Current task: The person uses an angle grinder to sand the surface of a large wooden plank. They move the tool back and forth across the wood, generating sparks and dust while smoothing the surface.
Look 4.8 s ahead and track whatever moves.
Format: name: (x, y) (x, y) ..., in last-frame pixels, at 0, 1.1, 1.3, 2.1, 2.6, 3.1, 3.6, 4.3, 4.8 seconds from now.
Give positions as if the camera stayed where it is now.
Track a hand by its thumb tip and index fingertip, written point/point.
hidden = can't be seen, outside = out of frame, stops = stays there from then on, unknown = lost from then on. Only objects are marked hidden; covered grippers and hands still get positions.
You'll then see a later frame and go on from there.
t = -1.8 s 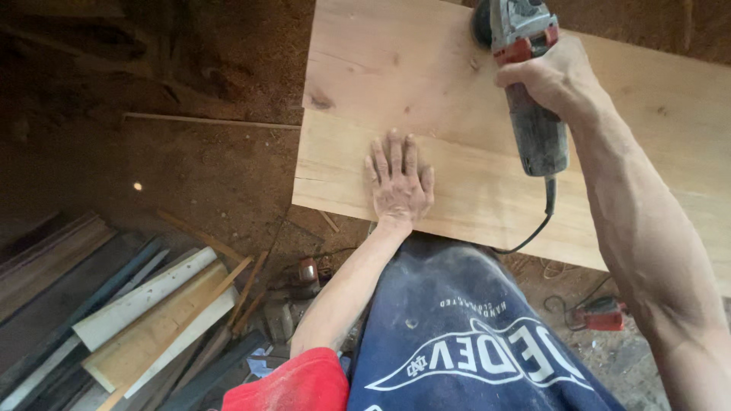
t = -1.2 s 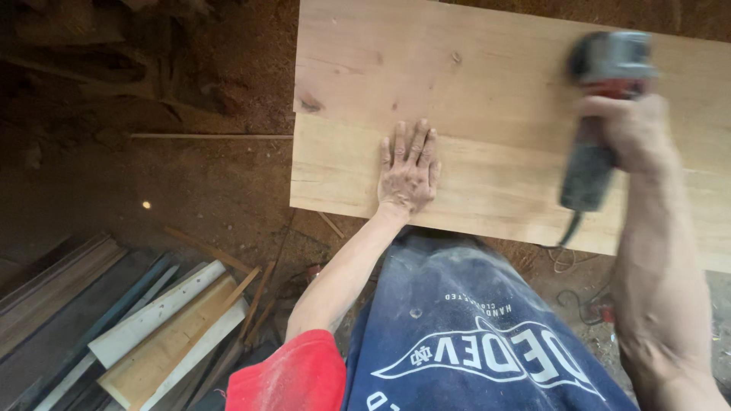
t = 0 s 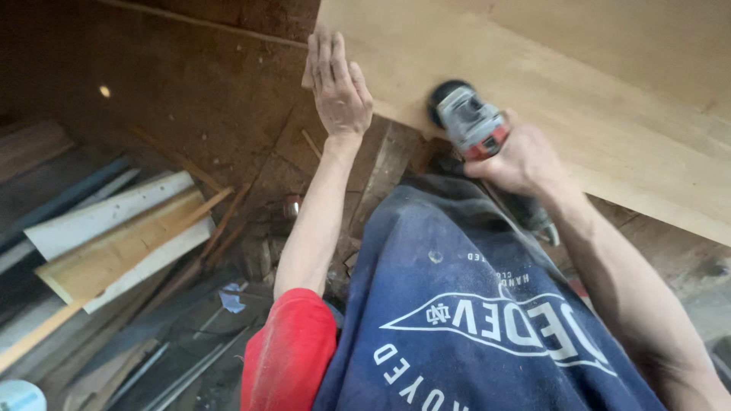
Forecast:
gray and red angle grinder: (491, 153) (438, 143) (386, 107) (620, 106) outside outside outside outside outside
left hand: (354, 61)/(338, 31) (450, 136)/(459, 107) (380, 81)/(388, 54) (666, 68)/(688, 50) outside outside (659, 82)/(664, 41) (697, 89)/(721, 20) (703, 86)/(728, 14)
right hand: (471, 166)/(494, 123) (429, 138)/(427, 105) (361, 92)/(366, 58) (621, 70)/(625, 61) outside outside outside outside outside

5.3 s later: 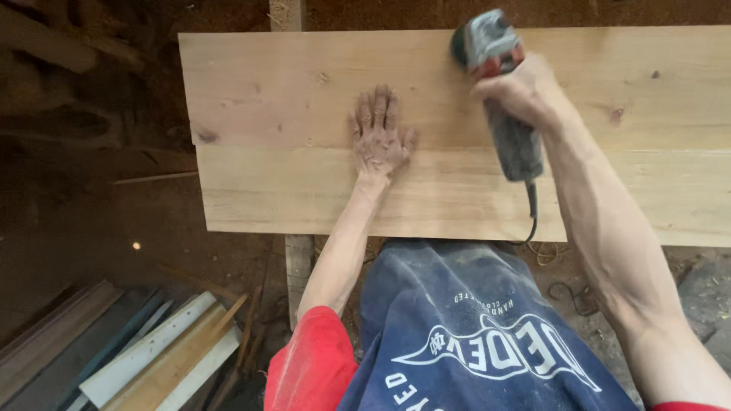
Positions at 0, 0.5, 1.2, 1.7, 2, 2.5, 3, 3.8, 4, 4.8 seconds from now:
gray and red angle grinder: (505, 96) (535, 135) (482, 182) (601, 225) (460, 213) (495, 234) (624, 244) (510, 223) (425, 216) (694, 265)
left hand: (414, 133)/(392, 91) (412, 129)/(404, 89) (481, 145)/(493, 133) (630, 207)/(636, 197) (454, 191)/(464, 183) (495, 208)/(503, 200) (642, 224)/(650, 213) (515, 189)/(525, 183) (416, 175)/(427, 172) (519, 217)/(523, 175)
right hand: (475, 95)/(483, 78) (512, 127)/(524, 110) (458, 164)/(467, 150) (592, 213)/(599, 190) (443, 217)/(448, 204) (473, 227)/(494, 205) (595, 241)/(618, 208) (488, 215)/(501, 198) (401, 211)/(423, 193) (680, 246)/(695, 239)

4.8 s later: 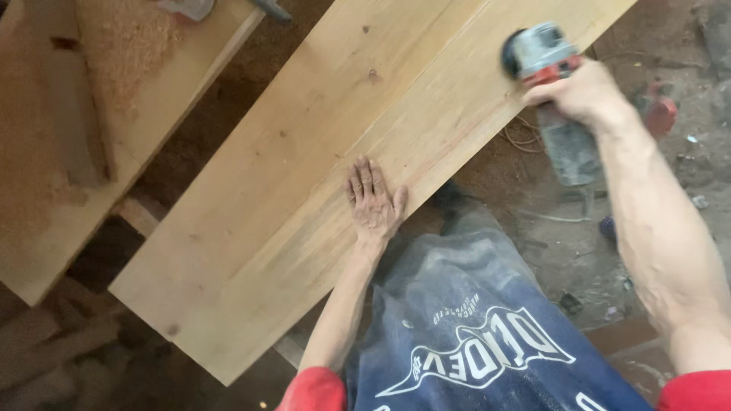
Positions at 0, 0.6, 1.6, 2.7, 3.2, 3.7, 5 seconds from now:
gray and red angle grinder: (555, 100) (350, 224) (490, 163) outside (621, 35) outside outside
left hand: (403, 188)/(370, 161) (322, 267)/(286, 263) (404, 173)/(376, 151) (516, 64)/(490, 38) (505, 72)/(474, 49) (466, 78)/(422, 62) (460, 83)/(416, 69)
right hand: (523, 101)/(539, 78) (332, 241)/(336, 211) (467, 176)/(477, 140) outside (611, 56)/(608, 24) outside outside

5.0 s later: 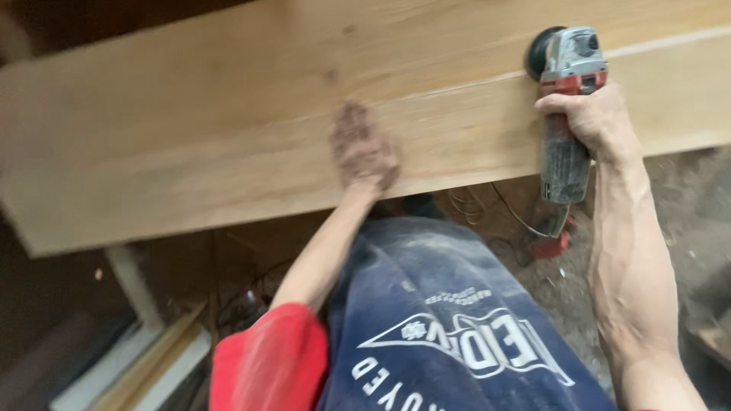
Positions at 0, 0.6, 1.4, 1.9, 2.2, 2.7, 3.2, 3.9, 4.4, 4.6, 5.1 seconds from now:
gray and red angle grinder: (568, 112) (320, 163) (542, 137) (292, 199) (387, 216) (647, 218) outside (512, 193) (639, 137) outside outside
left hand: (393, 138)/(362, 103) (279, 156)/(251, 141) (418, 171)/(416, 152) (268, 167)/(266, 147) (376, 182)/(380, 171) (696, 179)/(695, 173) outside (511, 149)/(513, 138) (581, 92)/(567, 60) (621, 83)/(601, 41) (638, 81)/(620, 32)
right hand: (543, 104)/(554, 96) (298, 174)/(319, 145) (515, 127)/(524, 116) (264, 206)/(282, 179) (366, 213)/(380, 188) (611, 199)/(627, 187) outside (483, 190)/(498, 161) (621, 137)/(645, 107) outside outside

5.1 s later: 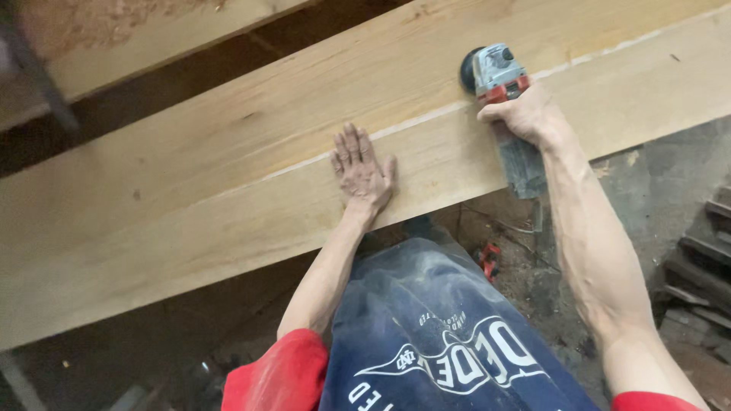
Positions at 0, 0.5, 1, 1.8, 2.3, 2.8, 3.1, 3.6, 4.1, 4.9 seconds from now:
gray and red angle grinder: (509, 119) (321, 174) (369, 106) (323, 98) (497, 46) (274, 163) (202, 196) (283, 162) (298, 205) (709, 51)
left hand: (393, 160)/(358, 129) (273, 190)/(241, 177) (288, 173)/(237, 158) (292, 165)/(245, 145) (293, 166)/(242, 147) (224, 188)/(177, 180) (188, 199)/(157, 192) (165, 213)/(129, 207) (188, 207)/(148, 202) (484, 112)/(452, 73)
right hand: (484, 116)/(498, 105) (297, 183)/(313, 157) (342, 105)/(359, 98) (297, 102)/(314, 88) (474, 36)/(481, 29) (254, 175)/(267, 156) (182, 209)/(194, 184) (262, 166)/(276, 143) (270, 216)/(288, 177) (680, 41)/(687, 45)

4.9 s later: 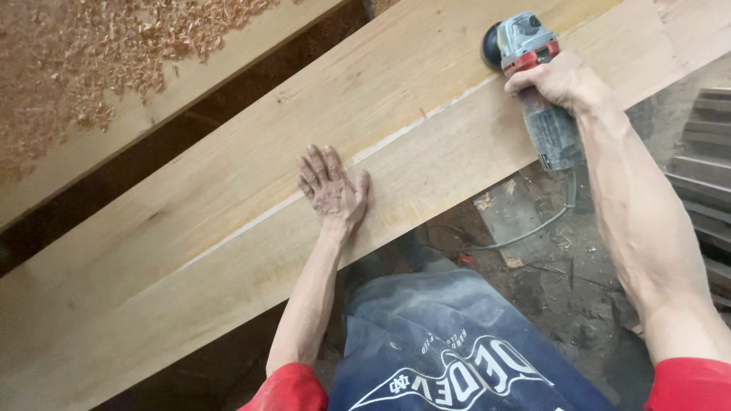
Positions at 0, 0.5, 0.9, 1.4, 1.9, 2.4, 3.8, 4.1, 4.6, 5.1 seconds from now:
gray and red angle grinder: (539, 91) (419, 150) (463, 166) (305, 268) (391, 234) (358, 285) (343, 283) (369, 284) (604, 187) outside
left hand: (365, 174)/(325, 147) (353, 171)/(327, 146) (324, 237)/(296, 219) (259, 277)/(243, 261) (375, 223)/(361, 192) (333, 285)/(325, 263) (308, 285)/(301, 265) (333, 288)/(324, 266) (497, 165)/(487, 142) (528, 117)/(503, 88)
right hand: (510, 89)/(523, 86) (397, 158)/(407, 128) (439, 167)/(449, 159) (285, 283)/(301, 245) (379, 215)/(379, 201) (352, 285)/(364, 255) (319, 298)/(336, 262) (340, 301)/(357, 261) (584, 189)/(595, 163) outside

